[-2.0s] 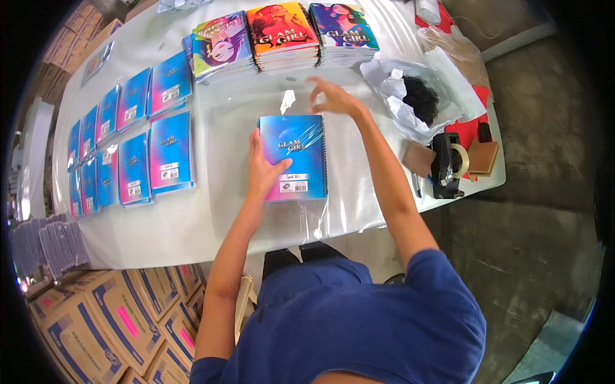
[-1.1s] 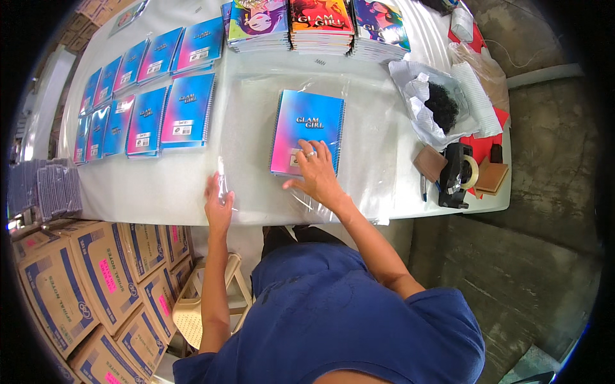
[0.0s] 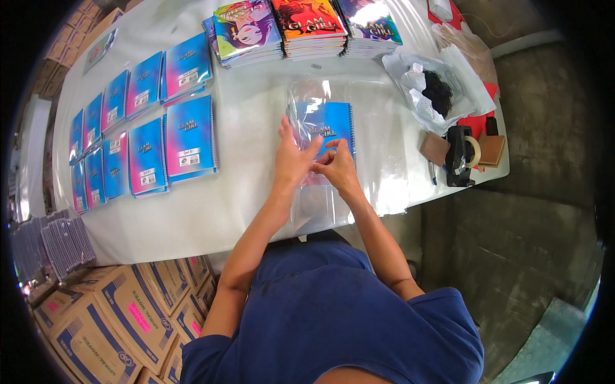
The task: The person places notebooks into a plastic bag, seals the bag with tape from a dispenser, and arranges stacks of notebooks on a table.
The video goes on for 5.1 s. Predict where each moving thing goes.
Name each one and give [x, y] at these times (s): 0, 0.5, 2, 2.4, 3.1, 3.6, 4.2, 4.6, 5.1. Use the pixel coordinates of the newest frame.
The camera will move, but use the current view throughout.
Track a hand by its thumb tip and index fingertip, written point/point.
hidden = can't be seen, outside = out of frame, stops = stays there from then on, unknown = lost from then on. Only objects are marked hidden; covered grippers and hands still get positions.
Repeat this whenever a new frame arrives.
stack of spiral notebooks: [324, 142] [322, 143] [322, 147] [316, 147] [319, 146] [320, 147] [321, 156] [323, 151] [331, 155]
clear plastic wrapper: [322, 152] [324, 152] [318, 155] [309, 152] [314, 152] [319, 155] [319, 154] [320, 155] [326, 154]
piece of clear tape: hidden hidden hidden hidden [396, 157] [322, 142] hidden hidden hidden
left hand: [312, 136]/[282, 116] [263, 133]/[237, 103] [315, 134]/[351, 107] [307, 132]/[353, 104] [309, 134]/[350, 100] [315, 130]/[353, 97] [301, 148]/[289, 118] [308, 174]/[284, 109] [276, 131]/[277, 102]
right hand: [309, 164]/[327, 147] [312, 161]/[325, 154] [355, 230]/[337, 224] [466, 176]/[463, 178] [398, 159]/[404, 163] [324, 146]/[342, 141] [338, 161]/[359, 126] [341, 172]/[360, 128] [389, 157]/[397, 159]

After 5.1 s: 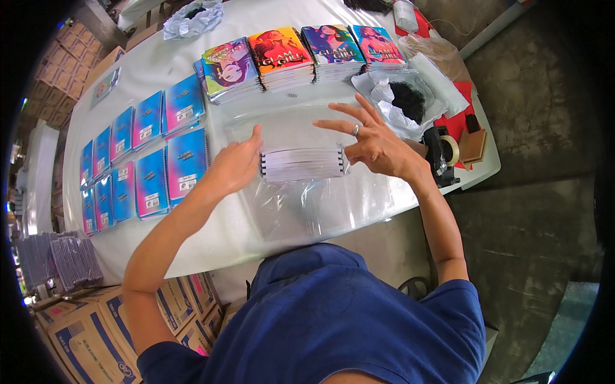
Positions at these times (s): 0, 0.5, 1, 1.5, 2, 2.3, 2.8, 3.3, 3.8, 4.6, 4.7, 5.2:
stack of spiral notebooks: [303, 165] [300, 157] [301, 164] [304, 156] [311, 150] [309, 151] [313, 150] [311, 152] [314, 152] [309, 151] [306, 150] [316, 153]
clear plastic wrapper: [303, 168] [301, 160] [301, 166] [304, 158] [311, 152] [309, 152] [313, 148] [311, 151] [315, 154] [312, 155] [308, 153] [315, 154]
piece of clear tape: hidden hidden hidden hidden hidden hidden hidden hidden hidden [454, 185] [462, 190] [307, 171]
left hand: [256, 151]/[256, 127] [249, 134]/[253, 112] [277, 189]/[263, 138] [280, 184]/[254, 147] [293, 172]/[296, 152] [294, 164]/[296, 148] [295, 143]/[299, 137] [291, 149]/[304, 140] [286, 170]/[305, 146] [273, 163]/[293, 143] [274, 162]/[293, 144] [289, 166]/[306, 145]
right hand: [353, 159]/[359, 159] [355, 144]/[361, 146] [324, 190]/[333, 138] [338, 178]/[348, 141] [337, 165]/[334, 154] [333, 156]/[334, 151] [331, 143]/[328, 134] [338, 147]/[319, 136] [362, 161]/[351, 140] [452, 188]/[449, 190] [445, 186]/[443, 190] [307, 170]/[310, 183]

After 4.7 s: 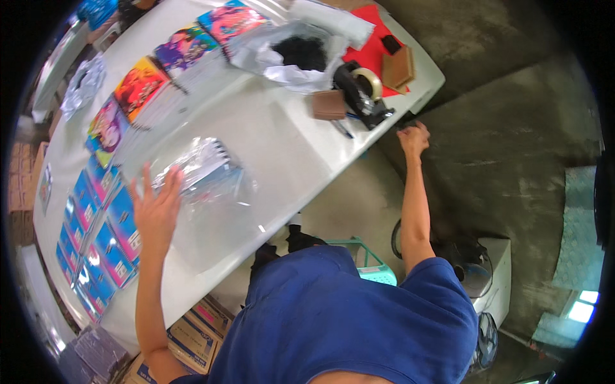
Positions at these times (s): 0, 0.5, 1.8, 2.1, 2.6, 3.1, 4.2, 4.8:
stack of spiral notebooks: [197, 168] [203, 168] [196, 172] [194, 170] [197, 170] [198, 173] [204, 168] [226, 145]
clear plastic wrapper: [200, 170] [208, 167] [196, 172] [193, 169] [197, 168] [198, 173] [211, 165] [226, 145]
piece of clear tape: [406, 121] [212, 185] hidden hidden hidden hidden hidden hidden
left hand: [174, 196]/[179, 172] [188, 193]/[189, 166] [189, 192]/[181, 174] [186, 183]/[178, 164] [180, 178]/[188, 160] [190, 202]/[193, 162] [194, 175]/[197, 143] [128, 226]/[119, 217]
right hand: [383, 124]/[384, 129] [211, 184]/[221, 194] [219, 176]/[207, 139] [211, 167]/[195, 132] [205, 155]/[198, 122] [216, 154]/[189, 129] [215, 182]/[234, 192] [207, 185]/[198, 177]

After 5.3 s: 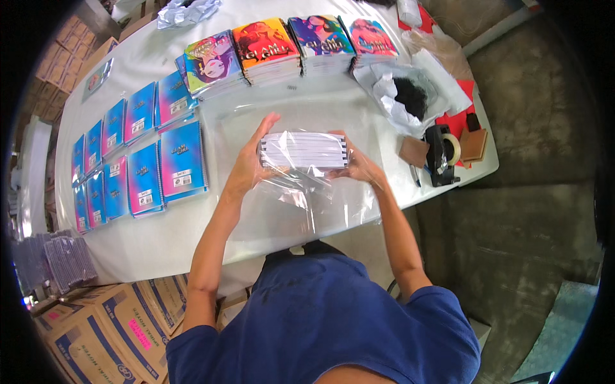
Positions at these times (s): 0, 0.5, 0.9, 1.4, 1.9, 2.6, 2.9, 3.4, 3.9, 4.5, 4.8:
stack of spiral notebooks: [304, 153] [296, 149] [277, 151] [303, 148] stops
clear plastic wrapper: [304, 158] [296, 149] [273, 150] [303, 148] [302, 148] [299, 148] [301, 149] [300, 147] [300, 151] [300, 147] [299, 152]
left hand: [288, 173]/[270, 115] [276, 175]/[259, 122] [271, 170]/[259, 134] [271, 177]/[283, 145] [277, 175]/[282, 146] [277, 169]/[282, 146] [278, 173]/[286, 146] [282, 175]/[284, 147] [276, 174]/[284, 145] [277, 174]/[289, 144] [278, 173]/[291, 146]
right hand: [327, 181]/[324, 135] [319, 135]/[306, 114] [270, 152]/[266, 138] [317, 117]/[317, 104] [347, 171]/[350, 137] [321, 173]/[320, 149] [312, 187]/[311, 166] [349, 176]/[363, 131] [323, 175]/[324, 150] [325, 170]/[330, 156] [330, 197]/[334, 172]

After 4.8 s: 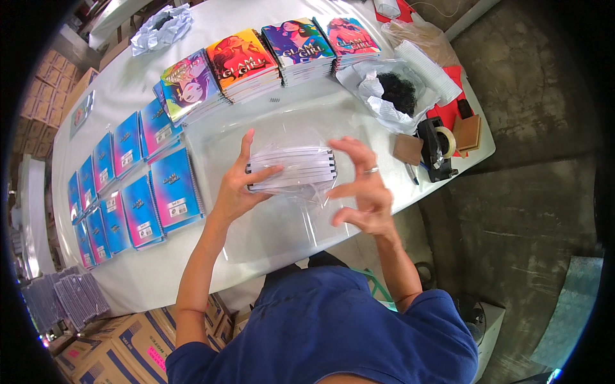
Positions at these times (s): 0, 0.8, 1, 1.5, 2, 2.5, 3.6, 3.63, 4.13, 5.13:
clear plastic wrapper: [291, 170] [291, 170] [292, 168] [291, 167] [290, 161] [294, 161] [303, 172] [303, 172] [292, 170] [303, 168]
piece of clear tape: hidden hidden hidden hidden hidden hidden hidden hidden [428, 168] [326, 207]
left hand: [272, 194]/[282, 166] [273, 195]/[282, 168] [275, 191]/[280, 164] [268, 190]/[273, 167] [277, 164]/[277, 137] [278, 162]/[286, 154] [276, 191]/[297, 160] [278, 190]/[298, 154] [266, 185]/[284, 145] [283, 185]/[295, 134]
right hand: [326, 219]/[327, 195] [320, 200]/[318, 166] [313, 196]/[309, 171] [308, 184]/[310, 170] [304, 161]/[315, 140] [308, 160]/[304, 151] [297, 190]/[289, 195] [296, 188]/[289, 194] [415, 175]/[413, 171] [326, 206]/[327, 214]

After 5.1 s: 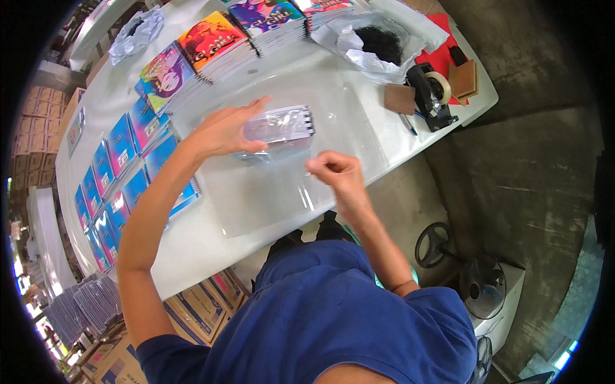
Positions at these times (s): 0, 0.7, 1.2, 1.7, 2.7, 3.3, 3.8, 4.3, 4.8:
stack of spiral notebooks: [277, 129] [300, 183] [176, 210] [80, 321] stops
clear plastic wrapper: [277, 129] [300, 183] [176, 210] [80, 321] stops
blue and pink spiral notebook: [98, 250] [98, 250] [98, 250] [98, 250] [130, 275] [157, 276] [171, 280] [171, 286] hidden
blue and pink spiral notebook: [108, 236] [108, 236] [108, 236] [108, 236] [104, 240] [116, 247] [152, 266] [149, 290] [149, 290]
blue and pink spiral notebook: [119, 216] [119, 216] [119, 216] [119, 216] [119, 216] [130, 223] [108, 254] [143, 274] [143, 274]
blue and pink spiral notebook: [135, 189] [135, 189] [135, 189] [135, 189] [135, 189] [135, 189] [135, 189] [146, 202] [142, 280]
left hand: [262, 150]/[268, 98] [253, 192]/[279, 192] [154, 273]/[156, 254] [173, 318]/[165, 310] [98, 247]/[91, 243] [121, 245]/[106, 232] [176, 295]/[172, 284] [166, 306]/[159, 296] [137, 248]/[153, 236]
right hand: [307, 163]/[310, 172] [329, 158]/[319, 166] [181, 194]/[180, 193] [75, 314]/[75, 307] [153, 279]/[149, 279] [129, 214]/[115, 216] [109, 236]/[101, 229] [163, 223]/[150, 219] [135, 254]/[135, 255]

